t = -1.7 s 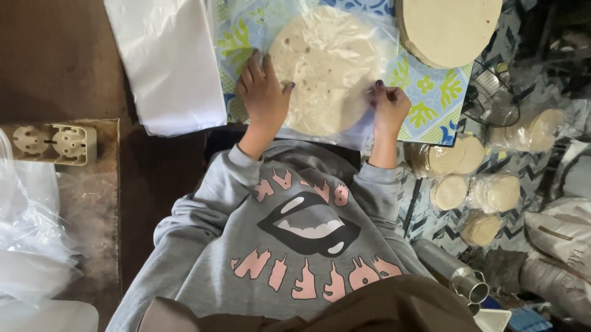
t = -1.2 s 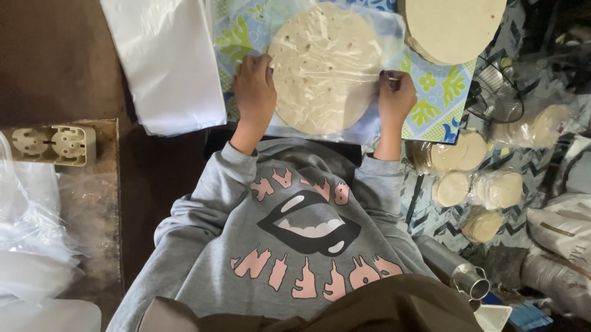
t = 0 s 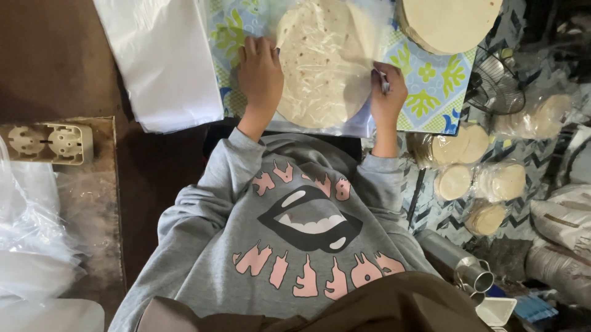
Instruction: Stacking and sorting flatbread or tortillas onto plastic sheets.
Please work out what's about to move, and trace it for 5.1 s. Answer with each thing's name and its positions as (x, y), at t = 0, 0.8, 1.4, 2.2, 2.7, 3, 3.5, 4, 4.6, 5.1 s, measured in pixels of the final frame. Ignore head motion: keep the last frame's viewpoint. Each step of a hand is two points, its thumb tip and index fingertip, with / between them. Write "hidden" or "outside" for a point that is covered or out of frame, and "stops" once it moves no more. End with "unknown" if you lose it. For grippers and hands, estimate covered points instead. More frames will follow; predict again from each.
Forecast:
plain pale tortilla: (451, 14) (451, 14) (451, 14) (451, 14) (451, 14) (451, 14) (451, 14) (451, 14) (451, 14) (468, 14)
left hand: (276, 49)/(270, 47) (275, 49)/(270, 45) (275, 37)/(265, 31) (266, 37)/(252, 21) (262, 101)/(248, 78) (276, 106)/(267, 84) (271, 49)/(273, 27) (319, 74)/(324, 44) (322, 160)/(333, 116) (336, 128)/(341, 85)
right hand: (376, 74)/(378, 66) (381, 73)/(379, 65) (381, 73)/(378, 65) (383, 66)/(385, 68) (371, 117)/(383, 104) (382, 113)/(387, 110) (392, 57)/(396, 58) (330, 64)/(328, 37) (409, 17)/(420, 2) (430, 7)/(428, 10)

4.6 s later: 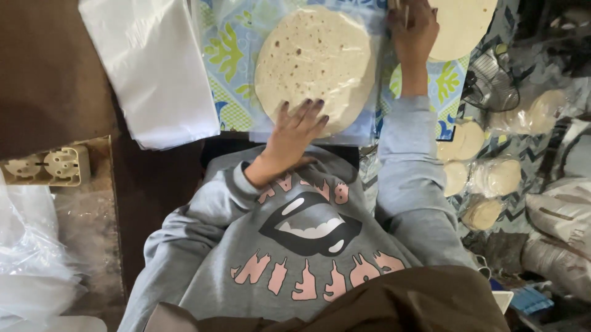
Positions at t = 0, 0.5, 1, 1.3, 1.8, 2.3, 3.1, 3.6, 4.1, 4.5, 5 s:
plain pale tortilla: (451, 17) (446, 13) (391, 66) (320, 135) (308, 132) (316, 117) (243, 142) (301, 166) (316, 65) (316, 61) (305, 58)
pale tortilla with a small brown spot: hidden hidden hidden hidden (320, 108) (348, 126) (456, 25) (445, 9) stops
left hand: (315, 160)/(324, 116) (328, 129)/(330, 85) (349, 153)/(364, 121) (374, 179)/(348, 104) (343, 161)/(319, 94) (291, 115)/(303, 99) (188, 140)/(211, 128) (285, 141)/(316, 129) (277, 57)/(263, 29) (281, 86)/(278, 53) (203, 52)/(153, 45)
right hand: (394, 15)/(405, 0) (415, 4)/(412, 7) unknown

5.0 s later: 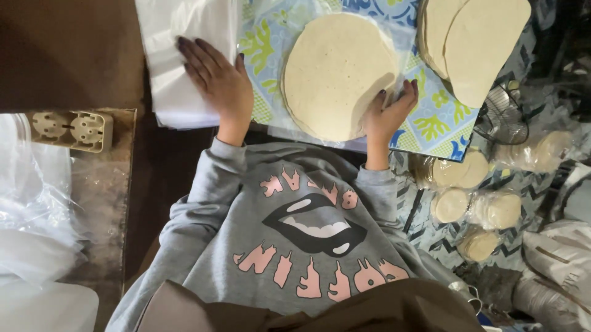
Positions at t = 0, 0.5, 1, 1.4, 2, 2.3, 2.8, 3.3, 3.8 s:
clear plastic sheet: (189, 55) (194, 56) (201, 53) (305, 53) (333, 72) (335, 84) (317, 104) (347, 61) (373, 75)
crinkled clear plastic sheet: hidden hidden hidden hidden hidden hidden (308, 103) (164, 53) (158, 58)
left hand: (239, 52)/(194, 39) (236, 53)/(235, 49) (185, 59)/(191, 44) (254, 82)/(244, 63) (278, 80)/(273, 77) (294, 89)/(264, 58) (329, 119)/(334, 113) (129, 61)/(126, 64) (210, 40)/(216, 24)
right hand: (383, 95)/(407, 82) (364, 94)/(381, 79) (238, 96)/(240, 72) (367, 52)/(356, 42) (397, 105)/(395, 102) (377, 105)/(383, 107) (361, 119)/(375, 123) (412, 105)/(415, 107) (425, 112)/(421, 102)

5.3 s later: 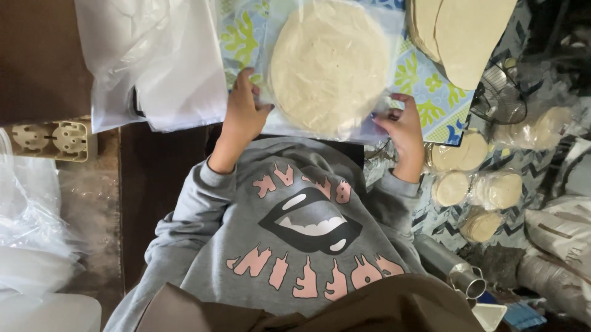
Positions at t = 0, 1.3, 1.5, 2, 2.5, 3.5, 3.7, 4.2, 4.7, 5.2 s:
pale tortilla with a small brown spot: (473, 32) (462, 24) (525, 50) (373, 140) (340, 160) (335, 63) (334, 66) (325, 66) stops
crinkled clear plastic sheet: (129, 51) (129, 51) (129, 51) (129, 51) (129, 51) (129, 51) (129, 51) (129, 51) (135, 67) (291, 69)
left hand: (270, 104)/(249, 68) (290, 68)/(287, 45) (309, 80)/(310, 62) (355, 138)/(362, 102) (350, 155)/(364, 121) (290, 70)/(280, 59) (287, 81)/(278, 71) (273, 129)/(273, 123) (165, 84)/(139, 70) (267, 104)/(256, 75)
right hand: (378, 113)/(393, 94) (467, 60)/(469, 48) (553, 61)/(554, 61) (392, 125)/(390, 108) (365, 171)/(369, 165) (382, 83)/(388, 79) (380, 84)/(389, 83) (384, 89)/(396, 80) (289, 72)/(292, 56) (309, 95)/(315, 73)

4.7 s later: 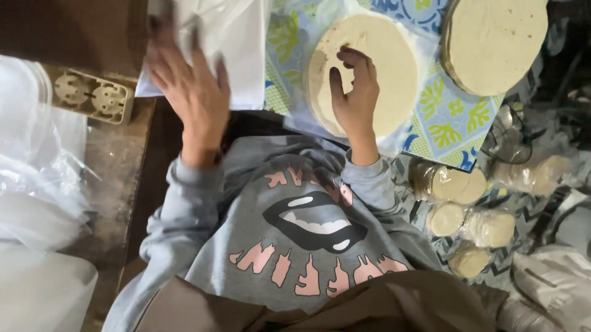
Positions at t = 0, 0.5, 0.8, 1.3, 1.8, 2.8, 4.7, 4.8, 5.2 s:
crinkled clear plastic sheet: (194, 41) (340, 69) (323, 111) (372, 70) (370, 70) (367, 72) (378, 71) (378, 71) hidden
wrinkled tortilla with brown scorch marks: (497, 39) (497, 39) (497, 39) (497, 39) (497, 39) (497, 39) hidden (487, 146) (376, 71)
left hand: (218, 63)/(198, 45) (313, 98)/(308, 69) (329, 122)/(334, 101) (331, 23)/(319, 32) (325, 38)/(310, 25) (363, 61)/(372, 42) (382, 111)/(383, 46) (386, 134)/(399, 80) (330, 63)/(323, 47)
right hand: (336, 72)/(342, 57) (349, 98)/(359, 77) (351, 117)/(343, 117) (425, 76)/(414, 84) (419, 81)/(421, 91) (380, 56)/(387, 36) unknown

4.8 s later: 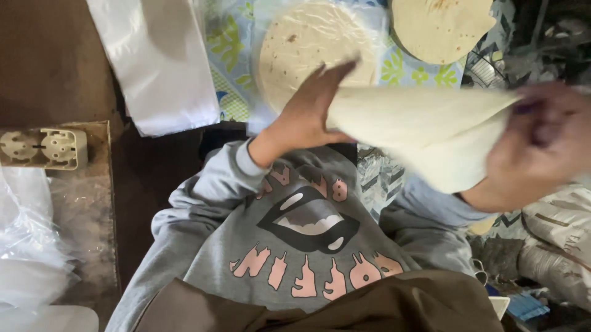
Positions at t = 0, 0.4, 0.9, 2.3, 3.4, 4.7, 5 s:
wrinkled tortilla with brown scorch marks: (429, 127) (324, 63) (326, 58) (319, 59) stops
clear plastic sheet: hidden (167, 54) (167, 54) (291, 58) (334, 94) (383, 93) (343, 70)
left hand: (346, 125)/(345, 69) (281, 61)/(271, 46) (282, 85)/(271, 59) (241, 66)/(239, 60) (329, 133)/(328, 103) (305, 107)/(295, 70) (301, 87)/(303, 76)
right hand: (543, 94)/(557, 79) (378, 55)/(386, 52) (374, 70)/(384, 62) (345, 89)/(312, 72) (336, 130)/(332, 126) (407, 137)/(415, 109) (404, 105)/(402, 93)

